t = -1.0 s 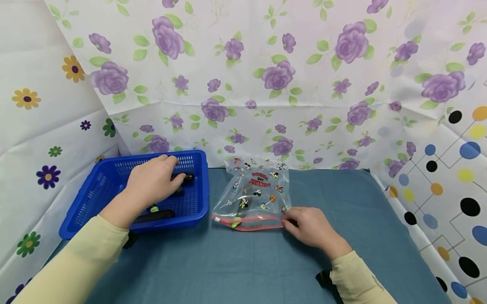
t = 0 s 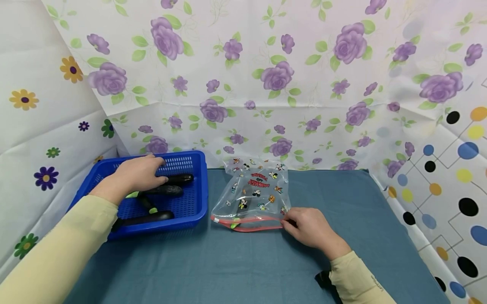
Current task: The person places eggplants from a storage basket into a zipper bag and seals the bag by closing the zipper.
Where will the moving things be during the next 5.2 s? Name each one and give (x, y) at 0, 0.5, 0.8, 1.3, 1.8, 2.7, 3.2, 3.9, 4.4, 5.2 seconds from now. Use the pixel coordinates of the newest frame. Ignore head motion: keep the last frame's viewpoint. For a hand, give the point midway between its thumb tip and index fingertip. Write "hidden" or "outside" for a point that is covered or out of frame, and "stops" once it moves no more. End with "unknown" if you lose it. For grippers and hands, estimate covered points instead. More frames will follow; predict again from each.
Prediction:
dark green cucumber: (160, 191) (160, 191) (160, 191) (160, 190) (161, 190) (162, 182) (171, 177) (177, 172) (186, 171) (196, 174)
left hand: (166, 173) (160, 180) (157, 184) unknown

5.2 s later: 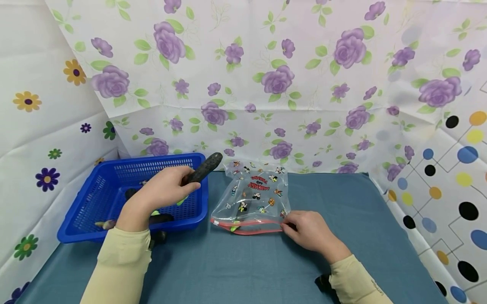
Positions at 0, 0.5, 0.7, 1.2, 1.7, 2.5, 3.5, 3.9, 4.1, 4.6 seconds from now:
dark green cucumber: (198, 175) (205, 174) (209, 175) (221, 181) (232, 191) (242, 213) (244, 229) (244, 233) stops
left hand: (197, 186) (205, 185) (208, 186) (220, 190) (232, 198) (239, 221) (239, 234) (239, 238) stops

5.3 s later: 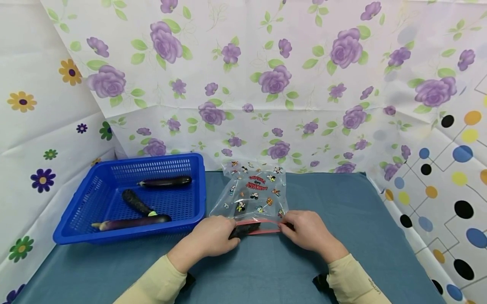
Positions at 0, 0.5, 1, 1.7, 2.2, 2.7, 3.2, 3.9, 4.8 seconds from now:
dark green cucumber: (238, 231) (238, 228) (237, 226) (238, 224) (238, 223) (239, 221) (239, 218) stops

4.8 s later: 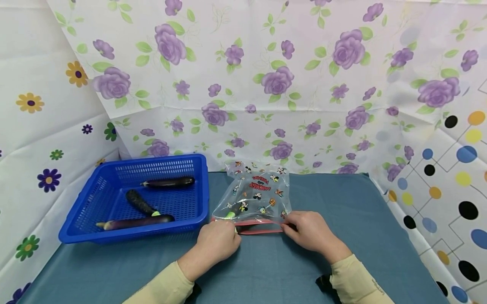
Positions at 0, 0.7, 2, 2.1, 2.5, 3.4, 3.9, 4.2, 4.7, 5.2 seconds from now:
dark green cucumber: (243, 216) (245, 213) (247, 210) stops
left hand: (229, 238) (230, 233) (231, 233) (231, 232) (230, 229) (236, 231) (223, 200) (211, 182) (199, 165) (192, 165)

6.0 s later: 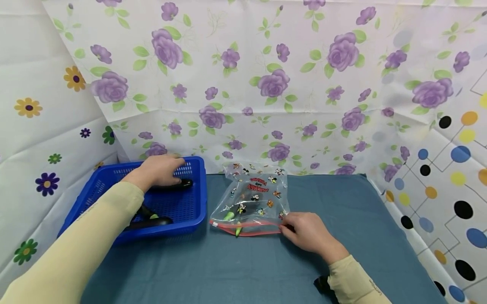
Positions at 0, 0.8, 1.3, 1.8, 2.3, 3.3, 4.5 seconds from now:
glossy dark purple eggplant: (169, 187) (171, 184) (171, 184) (171, 185) (171, 187) (174, 184) (180, 171)
left hand: (182, 172) (179, 179) (177, 184) (175, 185) (175, 188) (178, 184) (185, 167)

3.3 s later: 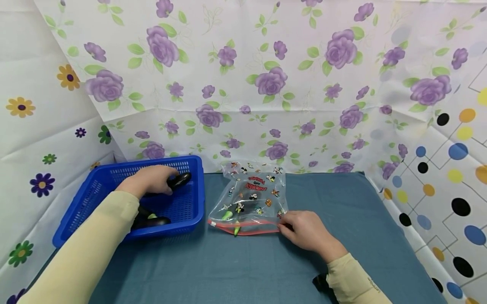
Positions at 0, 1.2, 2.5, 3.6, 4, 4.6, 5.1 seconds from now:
glossy dark purple eggplant: (169, 184) (175, 171) (182, 165) (201, 169) (210, 175) (225, 188) (236, 201)
left hand: (176, 183) (183, 166) (187, 159) (204, 164) (214, 170) (228, 182) (239, 193)

